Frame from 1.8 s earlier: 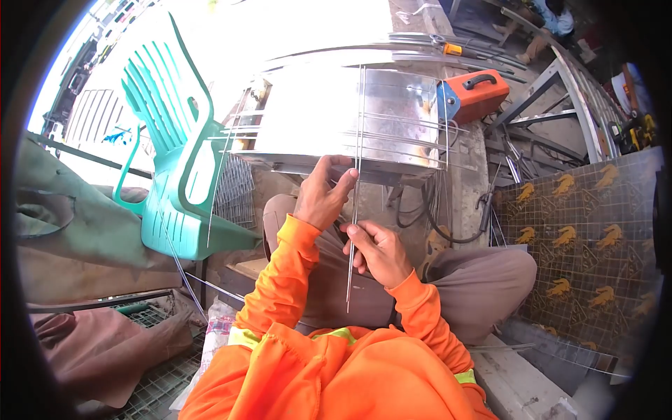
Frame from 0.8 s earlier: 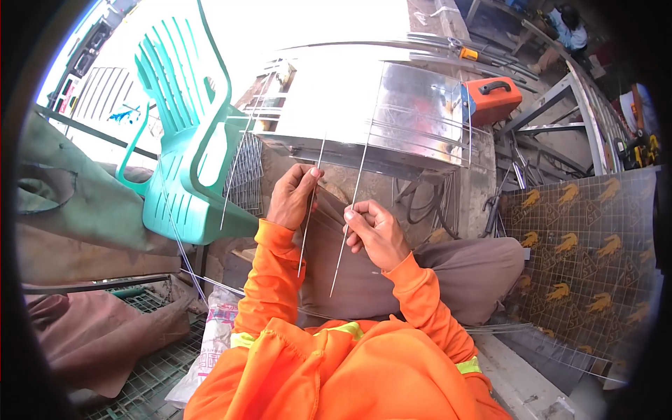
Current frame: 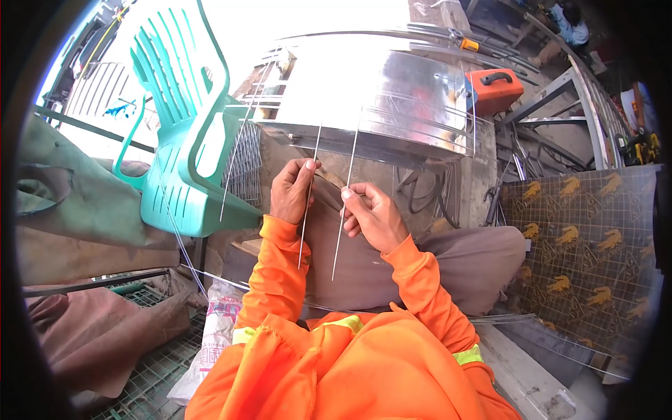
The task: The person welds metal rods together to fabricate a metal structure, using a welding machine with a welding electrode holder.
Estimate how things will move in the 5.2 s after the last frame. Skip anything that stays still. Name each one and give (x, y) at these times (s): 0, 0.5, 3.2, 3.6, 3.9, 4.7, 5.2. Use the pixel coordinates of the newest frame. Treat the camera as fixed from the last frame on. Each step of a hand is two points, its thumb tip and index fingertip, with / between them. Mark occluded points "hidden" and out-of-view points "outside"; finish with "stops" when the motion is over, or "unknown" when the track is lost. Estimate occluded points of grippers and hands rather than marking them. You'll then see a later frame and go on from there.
thin metal rod: (314, 164) (312, 163) (293, 154) stops
left hand: (310, 162)/(318, 168) (308, 163)/(317, 166) (295, 155)/(295, 167) (292, 156)/(292, 166) (290, 156)/(289, 162) (291, 156)/(287, 167) (292, 157)/(289, 169)

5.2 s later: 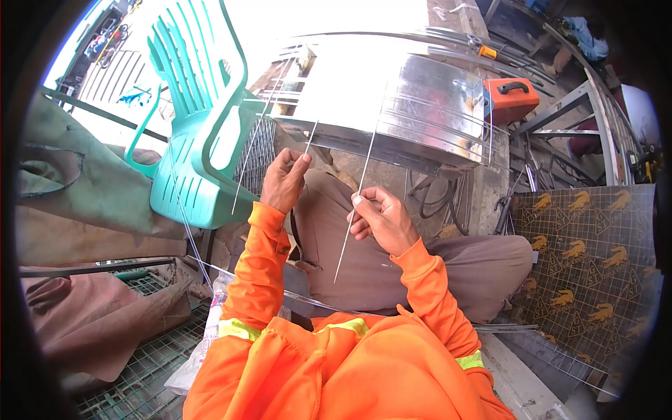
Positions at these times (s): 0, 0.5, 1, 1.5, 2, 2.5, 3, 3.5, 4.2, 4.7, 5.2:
thin metal rod: (307, 151) (307, 151) (307, 151) (306, 152) (307, 151) (307, 150) (405, 147) (425, 180) hidden hidden hidden
thin metal rod: (365, 170) (366, 170) (365, 170) (365, 170) (383, 167) (429, 178) (423, 143) (427, 183) hidden hidden hidden
bundle of thin metal rods: (341, 311) (341, 311) (341, 311) (341, 311) (341, 311) (341, 311) (341, 311) (341, 311) (374, 315) (363, 306) (305, 253)
left hand: (309, 155)/(305, 167) (308, 155)/(306, 166) (308, 156)/(306, 167) (308, 155)/(306, 166) (309, 155)/(306, 164) (308, 153)/(307, 162) (403, 200)/(408, 187) (438, 229)/(444, 223) (396, 324)/(402, 313) (411, 323)/(405, 316) (314, 291)/(308, 286)

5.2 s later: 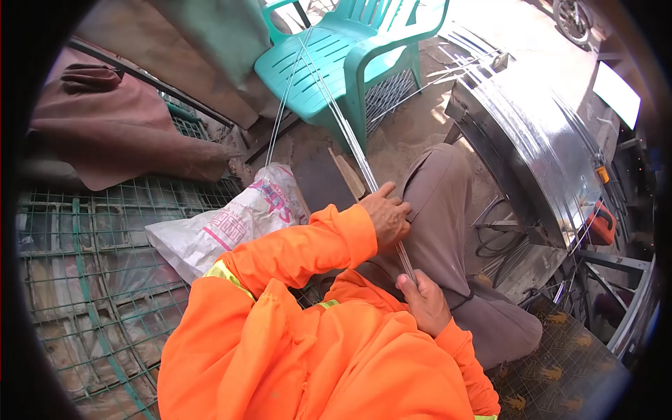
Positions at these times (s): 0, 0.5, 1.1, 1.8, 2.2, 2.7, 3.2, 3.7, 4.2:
bundle of thin metal rods: (382, 205) (356, 176) (334, 155) (296, 54) (290, 118) (290, 149) (296, 153) (284, 109) (273, 106)
left hand: (395, 244)/(391, 236) (335, 187)/(356, 195) (324, 171)/(350, 170) (283, 2)/(318, 10) (280, 99)/(288, 121) (281, 149)/(295, 167) (289, 161)/(299, 175) (291, 96)/(288, 102) (290, 108)/(283, 98)
right hand: (406, 276)/(407, 288) (345, 173)/(343, 185) (329, 148)/(338, 158) outside/(298, 9) (452, 154)/(440, 148) (482, 282)/(478, 280) stops

